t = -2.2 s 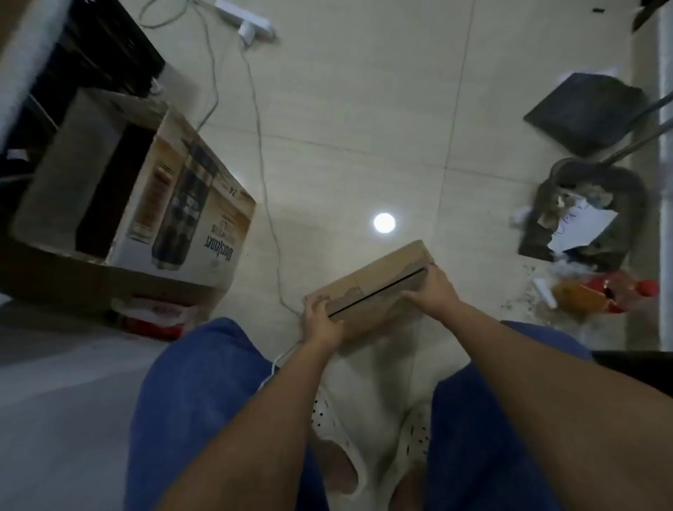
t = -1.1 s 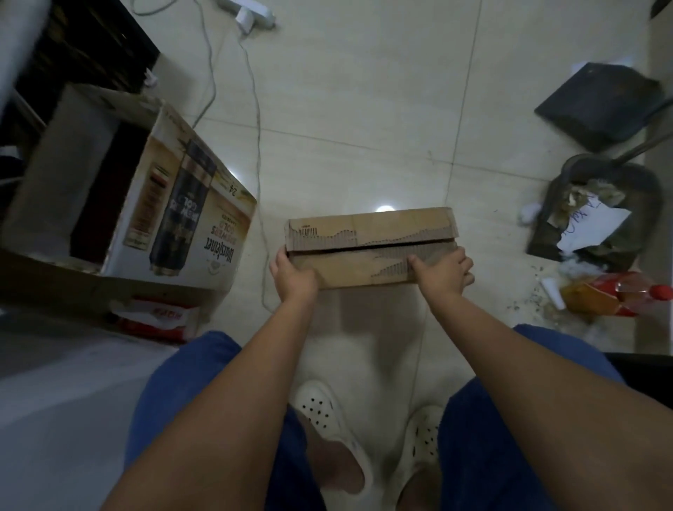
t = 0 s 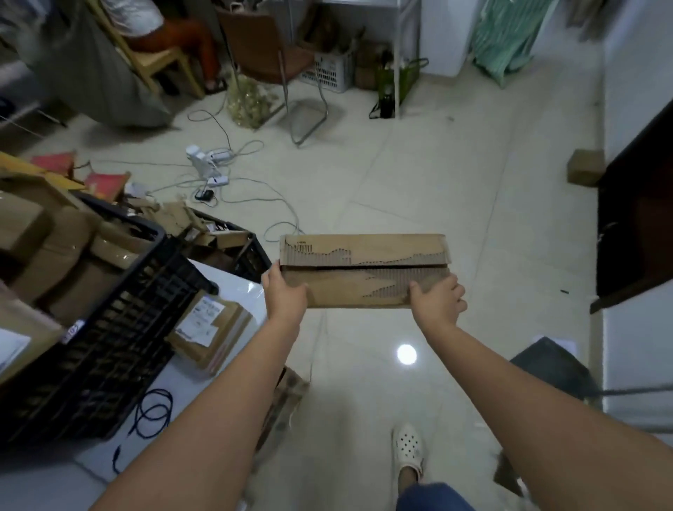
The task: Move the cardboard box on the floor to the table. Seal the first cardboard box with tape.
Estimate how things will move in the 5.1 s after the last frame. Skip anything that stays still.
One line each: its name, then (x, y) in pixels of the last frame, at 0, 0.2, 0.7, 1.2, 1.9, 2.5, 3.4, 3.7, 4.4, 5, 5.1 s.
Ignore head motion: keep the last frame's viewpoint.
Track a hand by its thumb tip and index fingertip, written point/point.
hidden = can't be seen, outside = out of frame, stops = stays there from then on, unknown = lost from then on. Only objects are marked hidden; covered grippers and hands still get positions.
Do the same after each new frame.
long brown cardboard box: (364, 271) (368, 215) (349, 105) (329, 41) outside outside outside outside outside outside outside
left hand: (302, 281)/(278, 259) (306, 236)/(283, 217) (301, 138)/(284, 124) (289, 75)/(276, 62) (313, 10)/(298, 3) outside outside outside outside outside outside
right hand: (414, 281)/(451, 278) (415, 227)/(448, 222) (391, 125)/(417, 121) (365, 67)/(387, 65) outside outside outside outside outside outside outside

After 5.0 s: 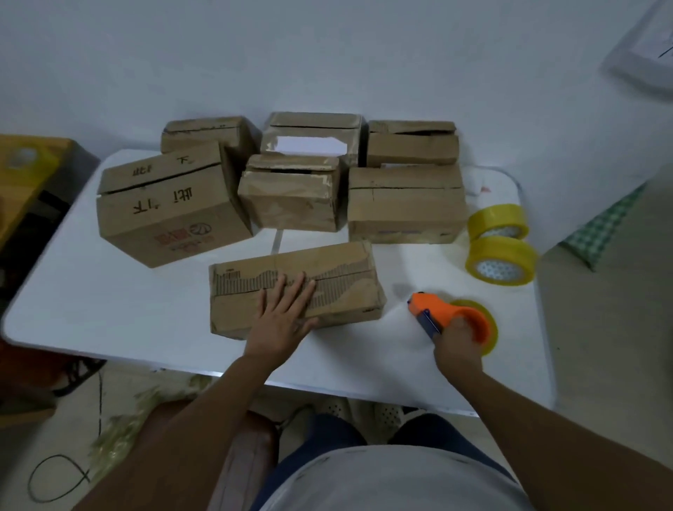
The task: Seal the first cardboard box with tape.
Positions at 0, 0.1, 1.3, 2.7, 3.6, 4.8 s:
long brown cardboard box: (297, 289) (296, 288) (287, 299) (287, 299) (292, 299) (299, 294)
orange and blue tape dispenser: (454, 321) (440, 308) (273, 263) (294, 272) (276, 278) (283, 274)
left hand: (317, 317)/(310, 280) (314, 316)/(309, 279) (218, 253)/(242, 263) (180, 286)/(191, 288) (212, 295)/(213, 302) (258, 326)/(244, 262)
right hand: (442, 337)/(457, 326) (436, 318)/(442, 320) (260, 250)/(282, 257) (264, 260)/(297, 263) (254, 261)/(286, 263) (255, 259)/(293, 261)

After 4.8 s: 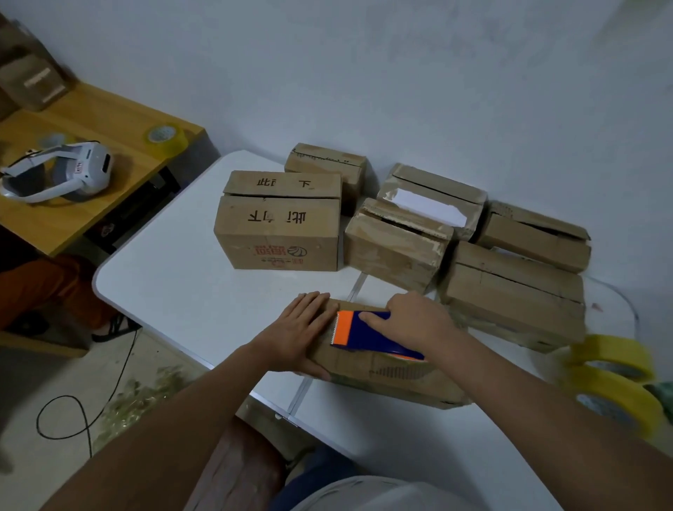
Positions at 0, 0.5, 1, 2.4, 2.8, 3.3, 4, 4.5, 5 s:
long brown cardboard box: (387, 360) (383, 353) (357, 348) (322, 337) (311, 333) (315, 333) (296, 327) stops
orange and blue tape dispenser: (380, 335) (412, 345) (387, 343) (423, 362) (409, 363) (452, 377) (420, 384) (438, 388) (459, 405)
left hand: (332, 375)/(335, 303) (326, 374)/(331, 300) (347, 378)/(350, 304) (350, 382)/(358, 314) (350, 384)/(364, 315) (353, 384)/(366, 314) (381, 347)/(374, 310) (379, 345)/(372, 312) (384, 357)/(371, 309)
right hand: (358, 310)/(393, 325) (388, 317)/(425, 331) (367, 312)/(398, 324) (407, 336)/(431, 358) (396, 337)/(415, 357) (441, 353)/(456, 371) (411, 360)/(429, 382) (433, 366)/(448, 387) (454, 388)/(466, 400)

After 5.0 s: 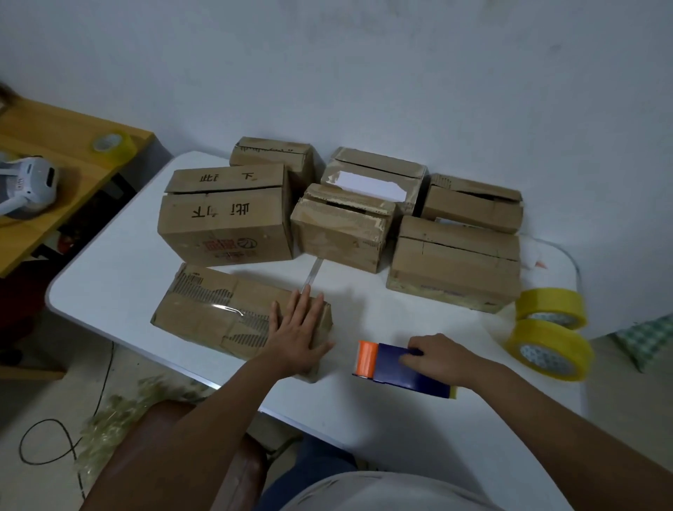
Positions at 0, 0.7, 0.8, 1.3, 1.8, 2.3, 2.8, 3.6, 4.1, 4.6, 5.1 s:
long brown cardboard box: (240, 318) (240, 316) (239, 317) (240, 319) (253, 325) (283, 310) (291, 311) stops
orange and blue tape dispenser: (404, 369) (353, 355) (360, 346) (380, 332) (387, 337) (386, 335) (383, 337) (352, 343) (350, 356) (370, 368) (370, 370)
left hand: (333, 334)/(317, 290) (325, 331)/(318, 292) (323, 334)/(318, 294) (319, 379)/(300, 315) (305, 407)/(311, 337) (297, 402)/(311, 344) (279, 390)/(300, 350) (301, 318)/(310, 319) (292, 326)/(302, 332) (243, 354)/(250, 356) (240, 363)/(242, 364)
right hand: (399, 354)/(412, 364) (347, 338)/(363, 351) (364, 337)/(372, 341) (379, 336)/(384, 329) (341, 364)/(342, 376) (368, 348)/(386, 334) (397, 359)/(394, 345) (350, 313)/(361, 317) (338, 325)/(355, 328) (342, 344)/(366, 341) (344, 352)/(370, 349)

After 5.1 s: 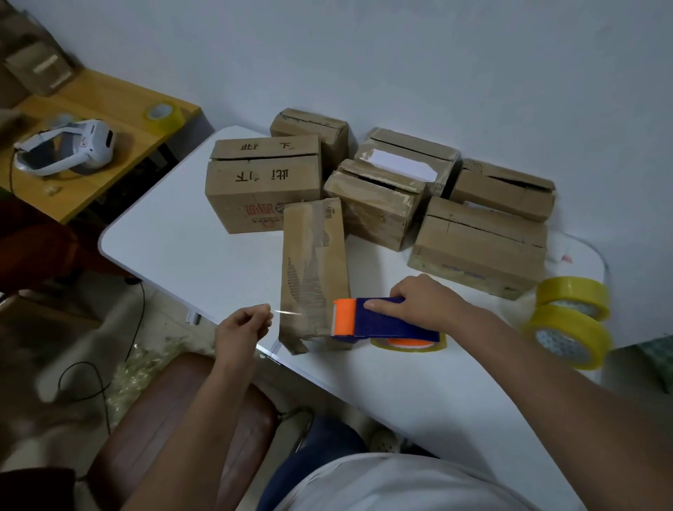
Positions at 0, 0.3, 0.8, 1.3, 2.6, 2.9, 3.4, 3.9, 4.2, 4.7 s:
orange and blue tape dispenser: (388, 322) (412, 321) (415, 325) (402, 326) (386, 338) (379, 347) (388, 343) (421, 350) (421, 344) (390, 334)
left hand: (267, 310)/(269, 311) (250, 327)/(253, 328) (266, 327)/(262, 337) (282, 328)/(262, 334) (277, 347)/(307, 321) (272, 339)/(302, 326) (329, 317)/(337, 291) (332, 317)/(338, 288) (342, 324)/(334, 285) (342, 320)/(333, 282)
right hand: (365, 303)/(388, 309) (383, 303)/(411, 309) (391, 305)/(419, 316) (382, 307)/(415, 319) (369, 317)/(398, 328) (362, 326)/(391, 341) (374, 324)/(407, 338) (408, 327)/(437, 345) (416, 335)/(429, 336) (386, 320)/(402, 322)

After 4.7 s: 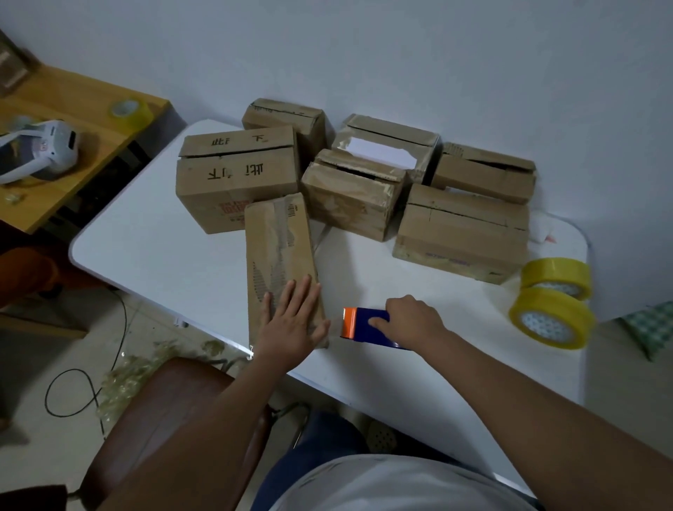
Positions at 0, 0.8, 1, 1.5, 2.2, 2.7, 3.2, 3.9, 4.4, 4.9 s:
orange and blue tape dispenser: (376, 328) (404, 326) stops
left hand: (326, 318)/(315, 279) (312, 301)/(311, 274) (300, 297)/(306, 274) (311, 339)/(313, 293) (312, 339)/(310, 296) (309, 339)/(309, 294) (309, 337)/(309, 294) (224, 310)/(228, 299) (226, 348)/(232, 355) (236, 347)/(237, 348)
right hand: (371, 314)/(388, 315) (349, 321)/(343, 322) (341, 318)/(339, 323) (353, 315)/(352, 313) (349, 312)/(350, 305) (322, 307)/(320, 299) (312, 305)/(314, 297) (290, 307)/(302, 277) (255, 353)/(257, 309) (262, 351)/(260, 308)

